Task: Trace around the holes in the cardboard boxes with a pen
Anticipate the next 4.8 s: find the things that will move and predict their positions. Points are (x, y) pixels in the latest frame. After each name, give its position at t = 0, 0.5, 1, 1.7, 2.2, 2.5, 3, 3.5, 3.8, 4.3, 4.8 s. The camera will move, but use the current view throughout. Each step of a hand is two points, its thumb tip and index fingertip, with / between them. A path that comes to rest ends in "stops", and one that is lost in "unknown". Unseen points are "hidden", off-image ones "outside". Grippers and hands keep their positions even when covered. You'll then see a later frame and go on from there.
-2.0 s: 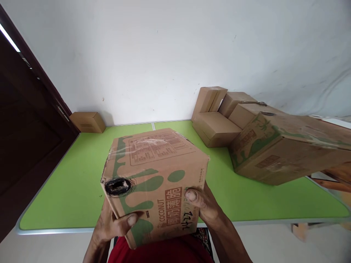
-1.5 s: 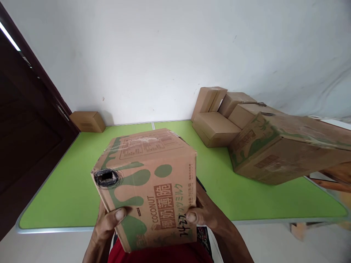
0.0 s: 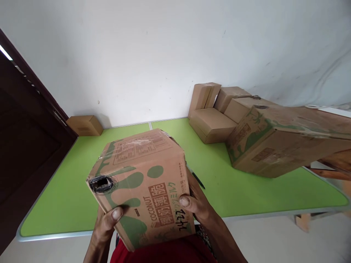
coconut-print cardboard box marked 2422: (143, 188) (155, 185) (104, 172) (149, 197) (160, 211) (155, 215) (156, 217) (145, 220) (146, 221) (147, 219) (150, 221)
right hand: (177, 195)/(167, 156) (184, 195)/(165, 163) (194, 165)/(189, 159) (188, 170)/(188, 157) (145, 172)/(156, 151) (144, 182)/(150, 173) (150, 183)/(148, 174) (140, 184)/(141, 197) (138, 194)/(135, 207) (140, 196)/(121, 189) (142, 207)/(111, 196)

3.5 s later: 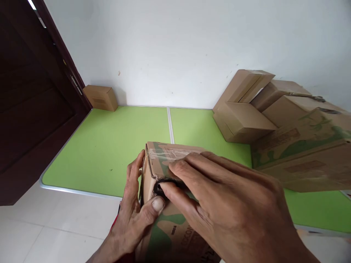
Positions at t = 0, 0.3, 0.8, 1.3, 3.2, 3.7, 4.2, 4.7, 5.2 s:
coconut-print cardboard box marked 2422: (178, 205) (178, 205) (181, 204) (183, 207) (171, 204) (172, 206) (170, 206) (193, 212) (188, 208)
black pen with translucent barrel: (227, 166) (227, 166) (227, 166) (227, 166) (227, 166) (242, 166) outside outside (245, 216)
right hand: (175, 167)/(171, 180) (172, 177)/(166, 189) (176, 179)/(151, 167) (177, 191)/(143, 173) (206, 168)/(201, 165) (208, 167)/(211, 165) (270, 156)/(271, 170) (347, 198)/(296, 189) (197, 198)/(191, 192)

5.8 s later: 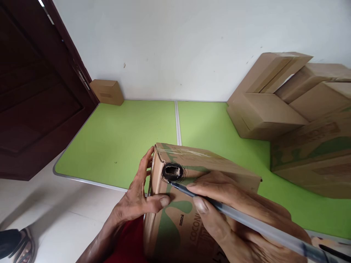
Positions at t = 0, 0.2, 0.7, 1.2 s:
coconut-print cardboard box marked 2422: (189, 205) (190, 205) (192, 207) (157, 191)
black pen with translucent barrel: (252, 223) (264, 220) (298, 220) (242, 155)
left hand: (170, 198)/(153, 147) (170, 197)/(154, 146) (169, 198)/(155, 146) (138, 178)/(133, 155)
right hand: (194, 195)/(185, 193) (210, 191)/(202, 193) (203, 180)/(201, 176) (233, 164)/(238, 176)

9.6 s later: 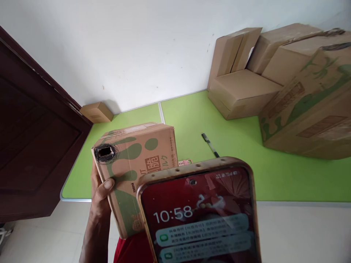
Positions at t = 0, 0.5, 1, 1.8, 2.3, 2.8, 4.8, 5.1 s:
coconut-print cardboard box marked 2422: hidden hidden (136, 177) (137, 181) (144, 176) (151, 171) (108, 115) (108, 115)
coconut-print cardboard box: (310, 106) (310, 106) (310, 106) (310, 106) (310, 106) (310, 106) (310, 106) outside

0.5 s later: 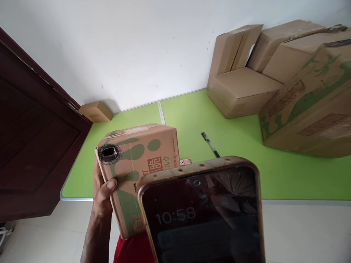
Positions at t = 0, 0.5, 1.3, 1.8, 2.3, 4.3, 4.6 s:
coconut-print cardboard box marked 2422: hidden (137, 177) (138, 181) (145, 176) (151, 171) (107, 114) (107, 114)
coconut-print cardboard box: (310, 104) (310, 104) (310, 104) (310, 104) (310, 104) (310, 104) outside

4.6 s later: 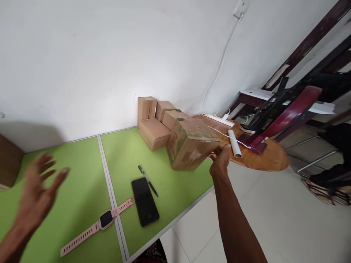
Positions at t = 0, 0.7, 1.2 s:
coconut-print cardboard box: (192, 144) (180, 146) (165, 141)
left hand: (89, 164)/(69, 146) (166, 151)/(157, 143) (133, 154)/(130, 130)
right hand: (229, 144)/(212, 143) (205, 142)/(186, 137) (212, 141)/(180, 130)

